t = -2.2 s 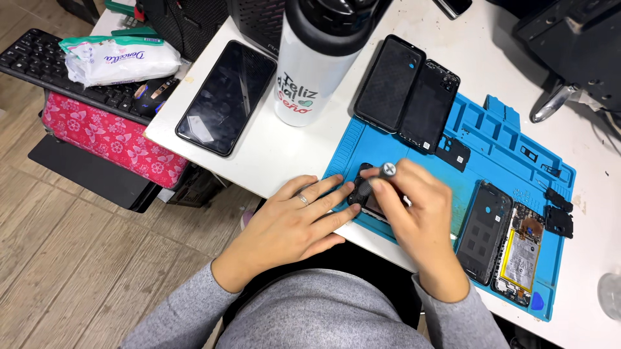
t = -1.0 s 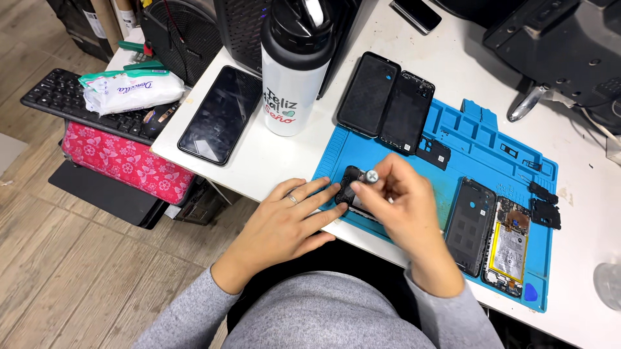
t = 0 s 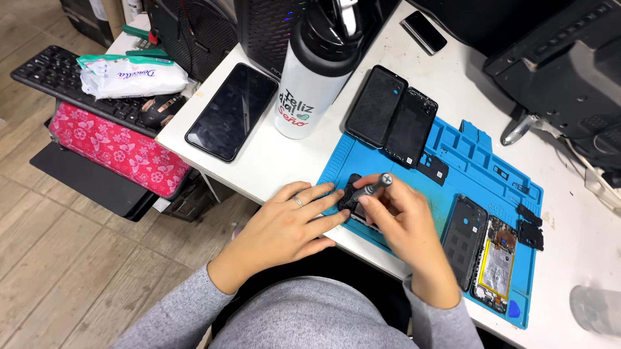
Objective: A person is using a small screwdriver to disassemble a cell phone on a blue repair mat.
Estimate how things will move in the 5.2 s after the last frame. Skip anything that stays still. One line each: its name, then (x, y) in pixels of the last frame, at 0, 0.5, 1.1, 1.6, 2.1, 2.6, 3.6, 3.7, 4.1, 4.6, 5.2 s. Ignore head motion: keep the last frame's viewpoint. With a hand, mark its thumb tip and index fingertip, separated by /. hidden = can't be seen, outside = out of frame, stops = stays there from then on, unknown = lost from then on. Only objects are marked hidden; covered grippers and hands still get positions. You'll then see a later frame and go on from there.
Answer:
right hand: (364, 198)/(357, 187) (368, 192)/(349, 196) (359, 198)/(345, 205) (346, 188)/(341, 190) (361, 184)/(359, 195) (357, 190)/(367, 205) (368, 196)/(349, 200) (360, 185)/(352, 187) (363, 184)/(349, 193) (356, 191)/(346, 199) (366, 194)/(354, 197)

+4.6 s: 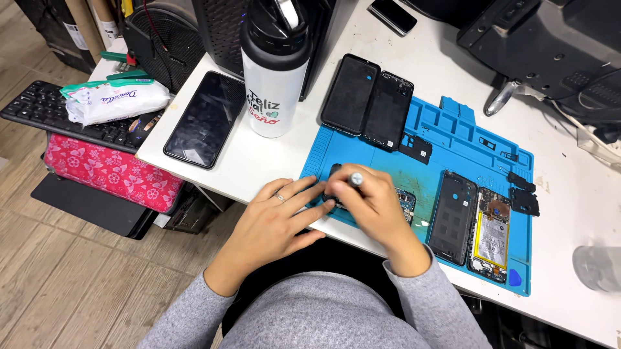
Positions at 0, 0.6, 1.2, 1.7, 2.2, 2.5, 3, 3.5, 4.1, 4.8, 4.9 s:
small grey precision screwdriver: (348, 184) (349, 187) (347, 188) (348, 184) (347, 172) (346, 179) (413, 201) (519, 275) (516, 275) (522, 269) (517, 267)
left hand: (326, 234)/(332, 207) (326, 234)/(331, 207) (325, 234)/(330, 207) (326, 233)/(331, 206) (327, 234)/(332, 207) (327, 233)/(333, 205) (330, 233)/(336, 207) (386, 176)/(381, 169) (414, 117)/(410, 126) (424, 123)/(423, 128) (404, 135)/(407, 139)
right hand: (331, 180)/(324, 188) (341, 181)/(331, 186) (348, 187)/(333, 196) (340, 187)/(330, 193) (326, 175)/(320, 174) (335, 176)/(336, 184) (404, 194)/(391, 191) (533, 275)/(512, 257) (521, 272)/(499, 255) (526, 265)/(507, 251) (527, 265)/(506, 251)

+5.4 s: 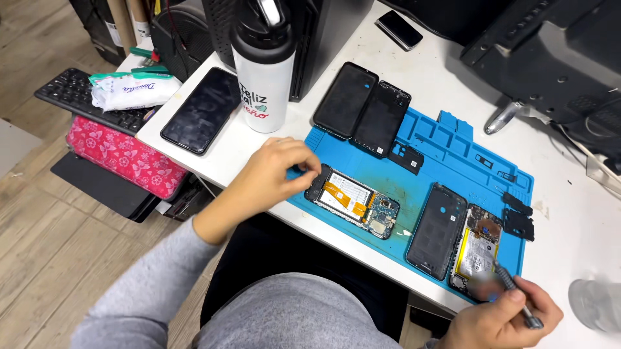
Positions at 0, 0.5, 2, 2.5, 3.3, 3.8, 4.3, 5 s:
small grey precision screwdriver: (514, 292) (432, 258) (424, 256) (426, 256) (426, 256) (351, 171) (346, 179) (344, 179)
left hand: (314, 174)/(317, 174) (300, 189)/(301, 190) (312, 192)/(311, 198) (314, 195)/(313, 200) (302, 193)/(304, 196) (319, 215)/(313, 180) (317, 211)/(312, 180) (315, 210)/(312, 181)
right hand: (520, 292)/(521, 286) (436, 260)/(437, 250) (423, 254)/(422, 248) (424, 254)/(422, 247) (428, 257)/(428, 245) (350, 176)/(344, 169) (339, 181)/(336, 175) (337, 183)/(334, 177)

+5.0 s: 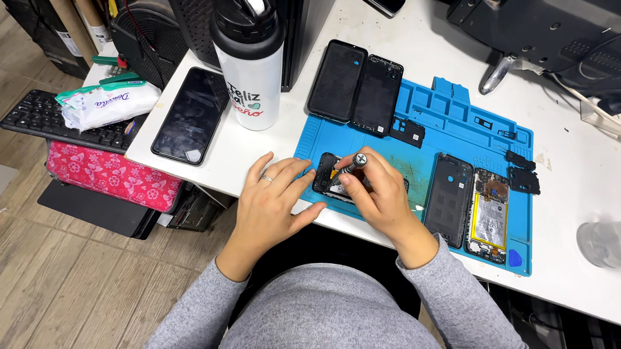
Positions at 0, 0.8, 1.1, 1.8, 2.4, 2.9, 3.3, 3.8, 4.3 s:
left hand: (324, 203)/(315, 174) (323, 202)/(314, 174) (323, 202)/(315, 174) (313, 191)/(317, 170) (337, 187)/(336, 182) (330, 188)/(335, 173) (340, 187)/(345, 180) (337, 185)/(338, 175) (341, 199)/(341, 176)
right hand: (342, 174)/(338, 167) (336, 174)/(337, 169) (336, 164)/(334, 166) (334, 172)/(337, 173) (320, 173)/(346, 182) (337, 174)/(347, 174) (337, 182)/(336, 162) (325, 170)/(351, 181) (333, 165)/(353, 177)

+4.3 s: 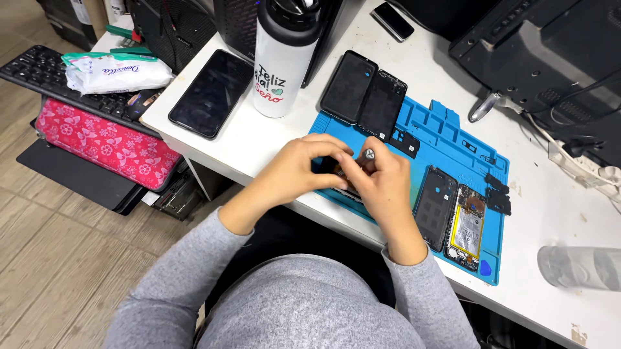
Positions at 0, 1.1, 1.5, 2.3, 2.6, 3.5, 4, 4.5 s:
small grey precision screwdriver: (360, 160) (353, 170) (355, 159) (350, 158) (354, 165) (349, 162) (356, 163) (349, 165)
left hand: (346, 186)/(350, 166) (346, 179)/(351, 171) (346, 181)/(345, 165) (342, 172)/(347, 165) (338, 167)/(349, 168) (344, 181)/(342, 169) (343, 180)/(348, 169) (338, 176)/(348, 171)
right hand: (343, 156)/(360, 168) (349, 175)/(346, 168) (340, 161)/(356, 166) (340, 163)/(349, 167) (337, 168)/(350, 171) (332, 165)/(347, 169) (344, 169)/(347, 167) (342, 170)/(348, 171)

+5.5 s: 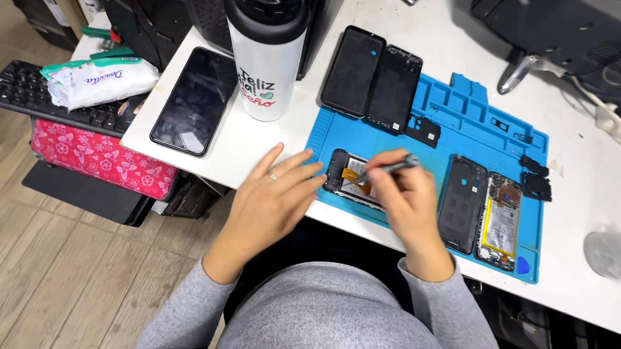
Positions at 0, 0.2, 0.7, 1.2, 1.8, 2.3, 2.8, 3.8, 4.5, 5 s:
small grey precision screwdriver: (388, 169) (379, 169) (375, 169) (374, 171) (369, 177) (368, 161) (370, 168) (372, 180) stops
right hand: (374, 168)/(366, 166) (371, 173)/(368, 162) (366, 171)/(358, 165) (362, 173)/(354, 167) (351, 178)/(350, 174) (353, 162)/(363, 180) (373, 161)/(353, 167) (357, 172)/(352, 174) (350, 174)/(342, 190) (356, 168)/(370, 186)

